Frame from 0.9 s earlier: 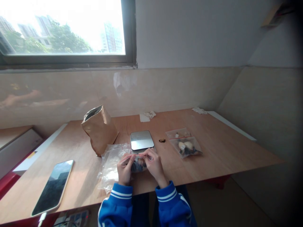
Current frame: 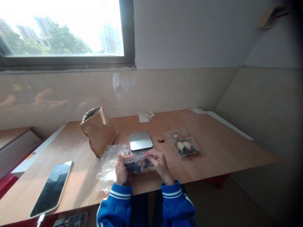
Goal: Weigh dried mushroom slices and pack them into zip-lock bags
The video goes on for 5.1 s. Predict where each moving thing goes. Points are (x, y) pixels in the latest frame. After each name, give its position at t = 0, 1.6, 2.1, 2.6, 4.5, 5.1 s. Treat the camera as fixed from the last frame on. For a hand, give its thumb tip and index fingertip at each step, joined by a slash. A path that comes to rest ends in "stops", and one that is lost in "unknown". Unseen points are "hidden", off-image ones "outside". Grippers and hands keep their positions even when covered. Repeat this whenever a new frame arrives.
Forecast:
zip-lock bag of mushroom slices: (138, 163) (192, 162) (190, 148) stops
brown paper pouch with red label: (98, 131) (98, 131) (98, 131) (101, 129) (118, 150) (117, 147)
left hand: (120, 154)/(132, 156) (123, 153)/(123, 149) unknown
right hand: (146, 154)/(144, 158) (189, 150)/(192, 147) (177, 137)/(179, 136) (159, 141)/(157, 139) unknown

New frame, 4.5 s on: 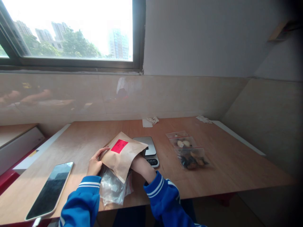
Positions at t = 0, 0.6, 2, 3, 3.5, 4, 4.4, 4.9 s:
brown paper pouch with red label: (122, 154) (120, 152) (120, 149) (122, 155) (122, 155) (121, 153) (120, 152) (116, 144)
handful of dried mushroom slices: hidden (131, 155) (144, 148) (150, 144) stops
handful of dried mushroom slices: hidden hidden hidden hidden hidden (129, 159) (135, 157) (154, 151)

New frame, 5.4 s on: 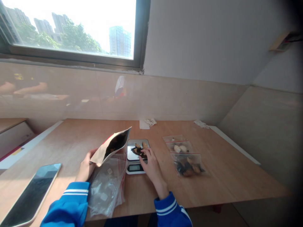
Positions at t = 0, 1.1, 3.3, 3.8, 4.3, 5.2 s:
brown paper pouch with red label: (111, 148) (111, 147) (113, 161) hidden hidden (97, 134)
handful of dried mushroom slices: (143, 154) (135, 155) hidden hidden hidden hidden
handful of dried mushroom slices: hidden hidden hidden (117, 167) (139, 152) hidden
right hand: (142, 156)/(140, 152) (137, 160)/(134, 152) unknown

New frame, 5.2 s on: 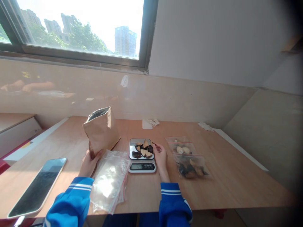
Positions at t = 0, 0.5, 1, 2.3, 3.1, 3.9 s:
clear zip-lock bag with red seal: (110, 178) (110, 178) (110, 178) (110, 178) (110, 175) (116, 177)
small dark mushroom slice: (155, 144) (153, 144) (158, 141) (164, 150) (163, 153) (163, 153)
right hand: (154, 145)/(154, 144) (152, 144)/(151, 143) (162, 143)/(162, 141) (164, 152)/(162, 149) (165, 161)/(161, 159) (137, 165)/(135, 177)

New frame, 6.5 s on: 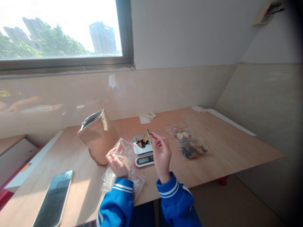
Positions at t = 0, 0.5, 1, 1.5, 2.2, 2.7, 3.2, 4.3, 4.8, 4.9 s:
handful of dried mushroom slices: (142, 142) (143, 142) (143, 140) (141, 143) (139, 140) (123, 150) hidden hidden hidden hidden
right hand: (153, 141)/(150, 135) (151, 143)/(148, 137) (147, 135)/(145, 134) (141, 143)/(139, 136) (136, 142)/(136, 138) (126, 148)/(125, 150) (132, 139)/(130, 138) (129, 146)/(125, 140) (131, 157)/(136, 144) (127, 166)/(134, 146)

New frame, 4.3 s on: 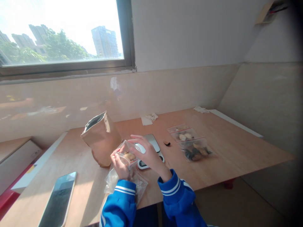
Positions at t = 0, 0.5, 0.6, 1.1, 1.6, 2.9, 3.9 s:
clear zip-lock bag with red seal: (126, 158) (126, 159) (126, 159) (133, 157) (144, 157) (149, 158) (150, 157)
right hand: (132, 148)/(128, 142) (134, 159)/(138, 146) (130, 167)/(137, 148) (142, 156)/(144, 148) (160, 147)/(153, 148) (170, 146)/(166, 146) (165, 147)/(165, 142)

